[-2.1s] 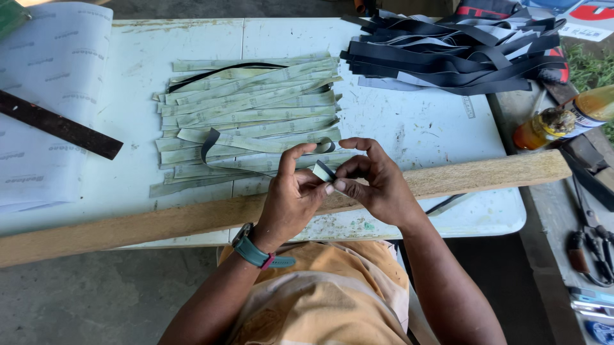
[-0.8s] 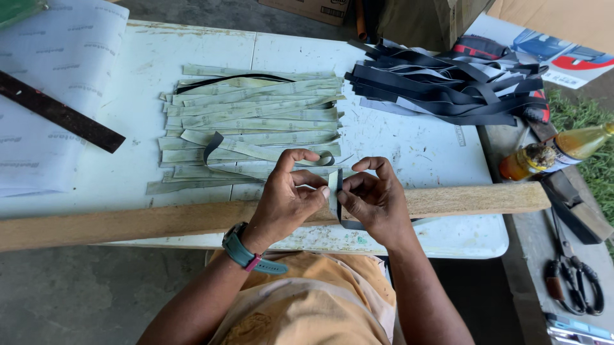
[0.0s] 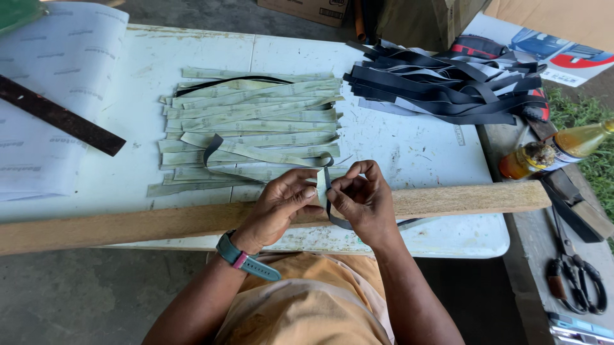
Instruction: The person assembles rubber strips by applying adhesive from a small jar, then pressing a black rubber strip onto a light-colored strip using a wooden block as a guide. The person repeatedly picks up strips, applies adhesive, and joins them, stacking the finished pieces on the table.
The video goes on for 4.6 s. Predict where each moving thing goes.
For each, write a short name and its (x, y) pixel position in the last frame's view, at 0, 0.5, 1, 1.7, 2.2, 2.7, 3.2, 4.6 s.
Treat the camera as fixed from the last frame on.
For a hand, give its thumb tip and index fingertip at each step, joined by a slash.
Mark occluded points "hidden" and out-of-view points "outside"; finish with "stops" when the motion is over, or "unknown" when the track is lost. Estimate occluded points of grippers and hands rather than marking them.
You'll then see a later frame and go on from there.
black rubber strip with pale green backing: (327, 196) (335, 205) (322, 186) (325, 186) (321, 212) (314, 210) (355, 155) (391, 165)
left hand: (312, 190)/(319, 173) (288, 189)/(304, 160) (305, 176)/(296, 155) (295, 173)/(284, 152) (288, 217)/(296, 185) (220, 208)/(226, 200) (258, 165)/(260, 160) (381, 101)/(385, 87)
right hand: (332, 192)/(350, 176) (341, 199)/(354, 177) (320, 208)/(335, 172) (329, 205)/(346, 169) (329, 225)/(336, 194) (401, 215)/(393, 206) (462, 150)/(461, 143) (438, 126)/(436, 111)

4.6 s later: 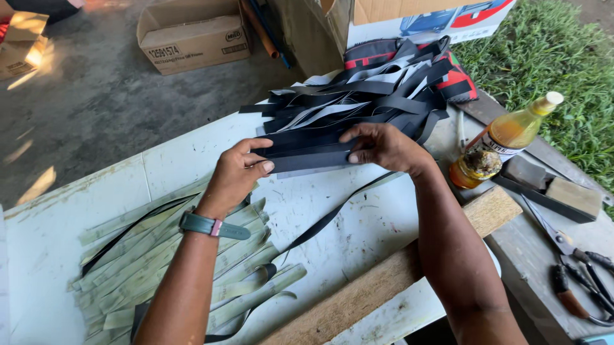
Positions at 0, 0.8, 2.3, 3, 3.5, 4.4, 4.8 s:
white-gray strip: (312, 161) (319, 145) (303, 171) (288, 171) (290, 179) (266, 168) (251, 155)
left hand: (274, 167)/(273, 146) (284, 173)/(293, 183) (281, 178)/(295, 179) (291, 183)/(288, 175) (286, 184)/(269, 176) (236, 139)/(241, 137) (177, 136)/(216, 128)
right hand: (350, 162)/(342, 144) (327, 157)/(315, 150) (310, 170)/(314, 152) (300, 176)/(304, 153) (305, 173)/(313, 151) (283, 185)/(284, 196) (289, 179)/(286, 180)

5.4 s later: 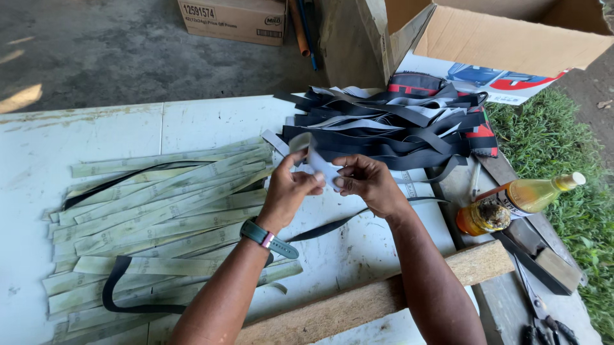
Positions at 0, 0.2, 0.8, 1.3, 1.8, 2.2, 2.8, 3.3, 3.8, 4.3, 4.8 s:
white-gray strip: (321, 167) (326, 174) (327, 176) (323, 174) (316, 175) (313, 173) (312, 170) (307, 172) (316, 167) (313, 168) (324, 159)
left hand: (322, 175)/(311, 152) (328, 183)/(309, 149) (326, 189)/(314, 165) (315, 179)/(323, 180) (313, 171)/(301, 156) (306, 170)/(291, 148) (298, 163)/(290, 141) (296, 161)/(285, 140) (293, 160)/(280, 133) (312, 179)/(298, 151) (296, 163)/(292, 155)
right hand: (339, 179)/(335, 165) (335, 177)/(337, 164) (339, 176)/(347, 161) (340, 176)/(343, 162) (324, 183)/(324, 186) (325, 181)/(326, 186) (328, 178)/(328, 182) (324, 181)/(325, 190) (328, 175)/(328, 180) (325, 174)/(324, 180) (338, 164)/(334, 170)

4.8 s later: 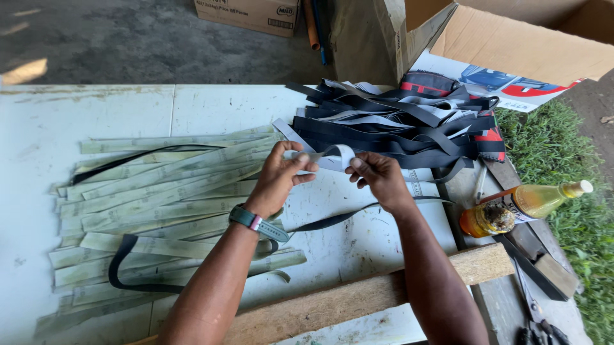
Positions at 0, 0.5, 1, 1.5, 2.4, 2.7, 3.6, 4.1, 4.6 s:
black rubber strip with pale green backing: (342, 217) (342, 217) (342, 217) (342, 217) (342, 217) (342, 217) (342, 217) (342, 217) (398, 216)
white-gray strip: (338, 155) (329, 172) (330, 172) (354, 178) (345, 164) stops
left hand: (308, 158)/(304, 150) (324, 179)/(314, 161) (329, 185)/(319, 164) (336, 190)/(333, 159) (262, 291)/(260, 281) (270, 309)/(273, 297) outside outside (400, 206)/(398, 184)
right hand: (349, 162)/(344, 168) (344, 180)/(342, 183) (339, 180)/(339, 183) (377, 184)/(376, 178) (218, 305)/(207, 286) outside outside (352, 222)/(352, 206) (397, 216)/(390, 210)

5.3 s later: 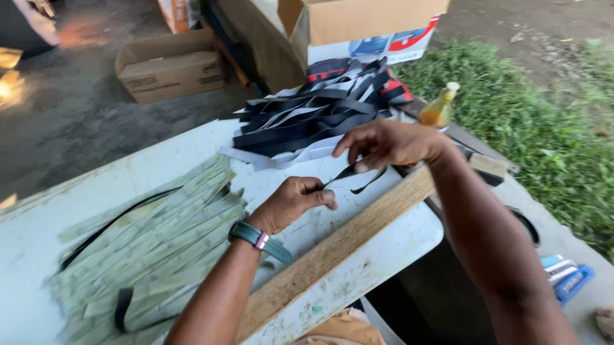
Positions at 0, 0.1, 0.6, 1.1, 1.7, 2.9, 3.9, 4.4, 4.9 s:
black rubber strip with pale green backing: (347, 172) (355, 170) (331, 150) (325, 147) stops
pale green strip with black backing: (153, 328) (153, 328) (153, 328) (153, 328) (153, 328) (196, 255) (175, 228) (218, 240) (217, 244)
left hand: (332, 196)/(331, 202) (315, 194)/(318, 201) (268, 224)/(259, 224) outside outside (170, 290)/(169, 285) (148, 329)/(128, 235) (86, 339)/(105, 335) (85, 342)/(97, 342)
right hand: (361, 171)/(341, 156) (368, 170)/(350, 156) (375, 150)/(374, 135) (337, 254)/(331, 248) outside/(247, 344) (242, 220)/(238, 217) (270, 129)/(270, 118) (337, 159)/(332, 139) (338, 161)/(341, 131)

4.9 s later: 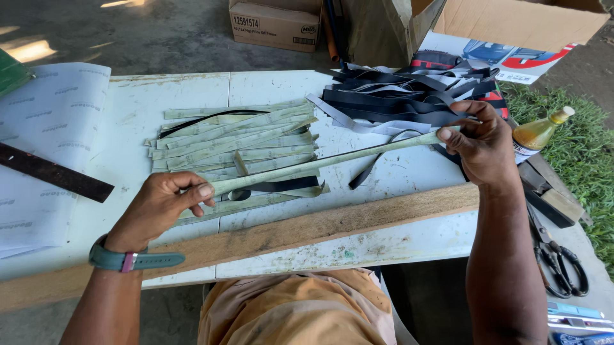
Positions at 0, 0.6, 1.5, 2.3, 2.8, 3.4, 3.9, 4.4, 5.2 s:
pale green strip with black backing: (321, 163) (353, 225) (336, 194) (322, 198) (325, 193) (281, 233) (278, 234) (284, 235) (284, 235)
left hand: (202, 196)/(205, 203) (355, 212)/(348, 182) (334, 166)/(328, 129) (295, 151)/(327, 146) (311, 208)/(316, 205) (194, 251)/(194, 249) (153, 219)/(146, 220) (372, 300)/(358, 294) (352, 221)/(385, 231)
right hand: (443, 133)/(453, 110) (393, 180)/(387, 146) (354, 164)/(361, 124) (351, 163)/(362, 129) (381, 158)/(381, 122) (374, 209)/(372, 203) (375, 211)/(372, 206) (386, 198)/(384, 190) (410, 241)/(403, 220)

